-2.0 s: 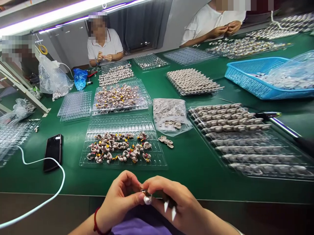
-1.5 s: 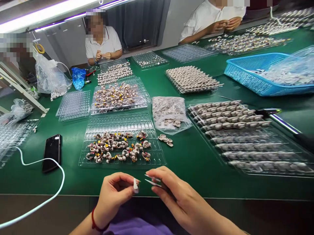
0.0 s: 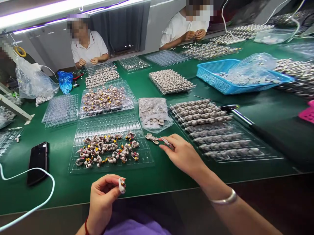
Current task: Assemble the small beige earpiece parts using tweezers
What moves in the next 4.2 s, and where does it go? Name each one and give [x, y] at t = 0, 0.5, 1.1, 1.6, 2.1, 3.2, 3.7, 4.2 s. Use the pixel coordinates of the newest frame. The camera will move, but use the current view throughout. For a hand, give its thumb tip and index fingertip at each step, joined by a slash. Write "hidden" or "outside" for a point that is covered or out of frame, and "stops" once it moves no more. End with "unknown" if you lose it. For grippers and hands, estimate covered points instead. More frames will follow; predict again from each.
white-tipped tweezers: [168, 144] [161, 144] [162, 147] [159, 187] [152, 191] [153, 188] stops
beige clip earpiece: [122, 186] [125, 187] [127, 188] [129, 190] [131, 190] [135, 185] stops
small beige earpiece cover: hidden hidden hidden [141, 186] [135, 190] stops
left hand: [125, 187]/[120, 184] [126, 188]/[123, 186] [129, 190]/[126, 188] [133, 193]/[127, 187] [134, 193]/[130, 186] stops
right hand: [159, 144]/[156, 142] [157, 146]/[155, 148] [156, 147]/[155, 150] [142, 185]/[138, 184] [137, 191]/[133, 189] [135, 189]/[135, 190] stops

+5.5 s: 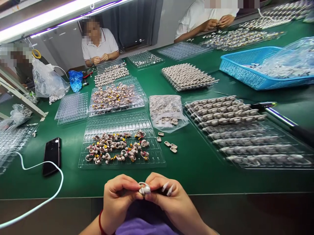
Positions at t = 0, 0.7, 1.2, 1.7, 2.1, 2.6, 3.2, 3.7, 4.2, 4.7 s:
white-tipped tweezers: [164, 189] [167, 185] [164, 190] [165, 193] [171, 212] [168, 202] [207, 171] [239, 122] [147, 154] [160, 158]
beige clip earpiece: [144, 189] [141, 179] [139, 176] [147, 191] [151, 207] [146, 184] [184, 162] hidden hidden hidden
small beige earpiece cover: [142, 191] [139, 179] [137, 176] hidden hidden hidden hidden hidden hidden hidden
left hand: [145, 195]/[141, 190] [139, 181]/[137, 177] [139, 179]/[138, 175] [138, 191]/[146, 189] [150, 207]/[155, 187] [145, 186]/[146, 193] [139, 181]/[144, 177] [128, 175]/[130, 171] [127, 181]/[130, 174] [130, 178]/[134, 174]
right hand: [142, 195]/[146, 195] [144, 183]/[141, 182] [143, 183]/[145, 185] [144, 190]/[137, 196] [153, 200]/[141, 197] [155, 189]/[142, 176] [195, 159]/[184, 155] [219, 122]/[215, 119] [144, 157]/[139, 154] [147, 159]/[146, 159]

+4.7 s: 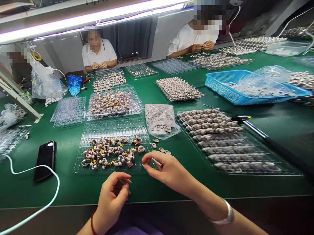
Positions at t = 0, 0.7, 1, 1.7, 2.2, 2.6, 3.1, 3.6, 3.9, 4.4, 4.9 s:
white-tipped tweezers: [157, 164] [173, 188] [172, 192] [178, 203] [182, 217] [184, 220] [179, 193] [171, 195] [167, 192] [166, 186] [165, 188]
beige clip earpiece: [147, 164] [148, 192] [146, 191] [148, 192] [149, 197] [151, 203] [152, 190] [148, 181] [148, 181] [149, 185] [148, 190]
left hand: [128, 184]/[131, 179] [145, 192]/[146, 186] [148, 195]/[145, 189] [152, 198]/[150, 191] [149, 198]/[153, 193] [152, 202]/[154, 204] [148, 190]/[149, 183] [147, 190]/[144, 180] [142, 188]/[147, 182] [140, 187]/[149, 183] [142, 194]/[151, 189]
right hand: [145, 165]/[143, 165] [151, 195]/[146, 189] [149, 190]/[147, 188] [154, 194]/[150, 193] [159, 199]/[151, 198] [157, 202]/[150, 210] [156, 182]/[153, 185] [149, 185]/[148, 188] [152, 185]/[147, 188] [146, 191]/[148, 192] [144, 196]/[145, 192]

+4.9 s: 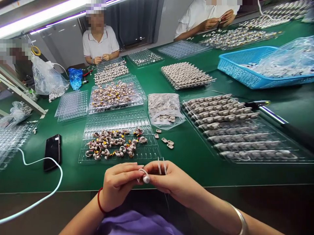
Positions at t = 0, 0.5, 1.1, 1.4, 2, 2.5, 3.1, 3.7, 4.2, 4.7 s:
white-tipped tweezers: [163, 175] [157, 172] [153, 174] [153, 175] [153, 167] [138, 172] stops
beige clip earpiece: [144, 177] [139, 175] [137, 176] [136, 177] [138, 178] [134, 173] stops
left hand: [140, 180]/[149, 176] [136, 178]/[139, 174] [136, 180]/[138, 178] [135, 179]/[139, 179] [137, 178]/[140, 176] [131, 174]/[136, 173] stops
right hand: [141, 182]/[144, 179] [137, 175]/[142, 180] [142, 178]/[143, 184] [141, 179]/[143, 185] [145, 178]/[137, 168] [148, 172]/[137, 173] [144, 177]/[138, 174] [147, 178]/[137, 170] [146, 179]/[136, 170] [143, 177]/[136, 170]

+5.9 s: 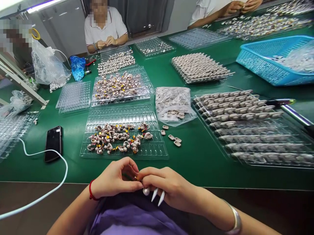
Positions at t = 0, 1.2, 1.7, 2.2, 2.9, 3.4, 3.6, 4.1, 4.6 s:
white-tipped tweezers: [159, 193] [172, 197] [169, 190] [150, 180] [148, 179] [147, 179] [150, 176] [184, 144] [177, 184]
beige clip earpiece: [144, 187] [149, 189] [149, 189] [138, 179] [139, 179] [138, 178] [139, 175] [140, 176] [142, 178]
small beige earpiece cover: [177, 144] [177, 144] [177, 144] [177, 144] [177, 144] [177, 144] [177, 144] [169, 158] [158, 176]
left hand: [143, 185]/[138, 175] [148, 187]/[138, 178] [149, 190]/[149, 187] [140, 182]/[136, 177] [141, 182]/[136, 178] [143, 181]/[137, 175] [144, 178]/[137, 173] [146, 179]/[139, 174] [147, 182]/[139, 176]
right hand: [150, 182]/[144, 191] [152, 188]/[147, 187] [153, 186]/[149, 180] [156, 185]/[144, 176] [158, 184]/[145, 176] [164, 189]/[146, 180] [169, 178]/[152, 169] [177, 142]/[172, 142] [158, 178]/[153, 170]

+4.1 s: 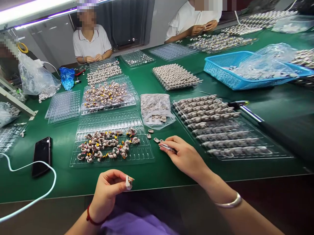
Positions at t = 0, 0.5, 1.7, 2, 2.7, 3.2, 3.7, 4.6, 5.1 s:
white-tipped tweezers: [168, 148] [161, 188] [157, 192] [157, 192] [157, 193] [154, 190] [154, 200] [220, 122] [133, 132]
beige clip earpiece: [129, 183] [130, 185] [136, 188] [137, 186] [137, 190] [135, 189] [142, 200] hidden hidden
small beige earpiece cover: [153, 162] [144, 181] [138, 188] [136, 190] [134, 193] [131, 191] [137, 195] hidden hidden
left hand: [133, 186]/[127, 181] [134, 188]/[128, 183] [137, 194]/[133, 184] [138, 195]/[134, 187] [137, 198]/[132, 192] [134, 194]/[132, 191] [137, 212]/[136, 184] [109, 173]/[108, 163] [111, 174]/[113, 166]
right hand: [161, 146]/[158, 147] [144, 183]/[140, 176] [140, 188]/[136, 187] [138, 188]/[135, 190] [136, 194]/[138, 197] [131, 193]/[136, 198] [141, 197]/[134, 205] [215, 121]/[213, 120] [137, 132]/[126, 132]

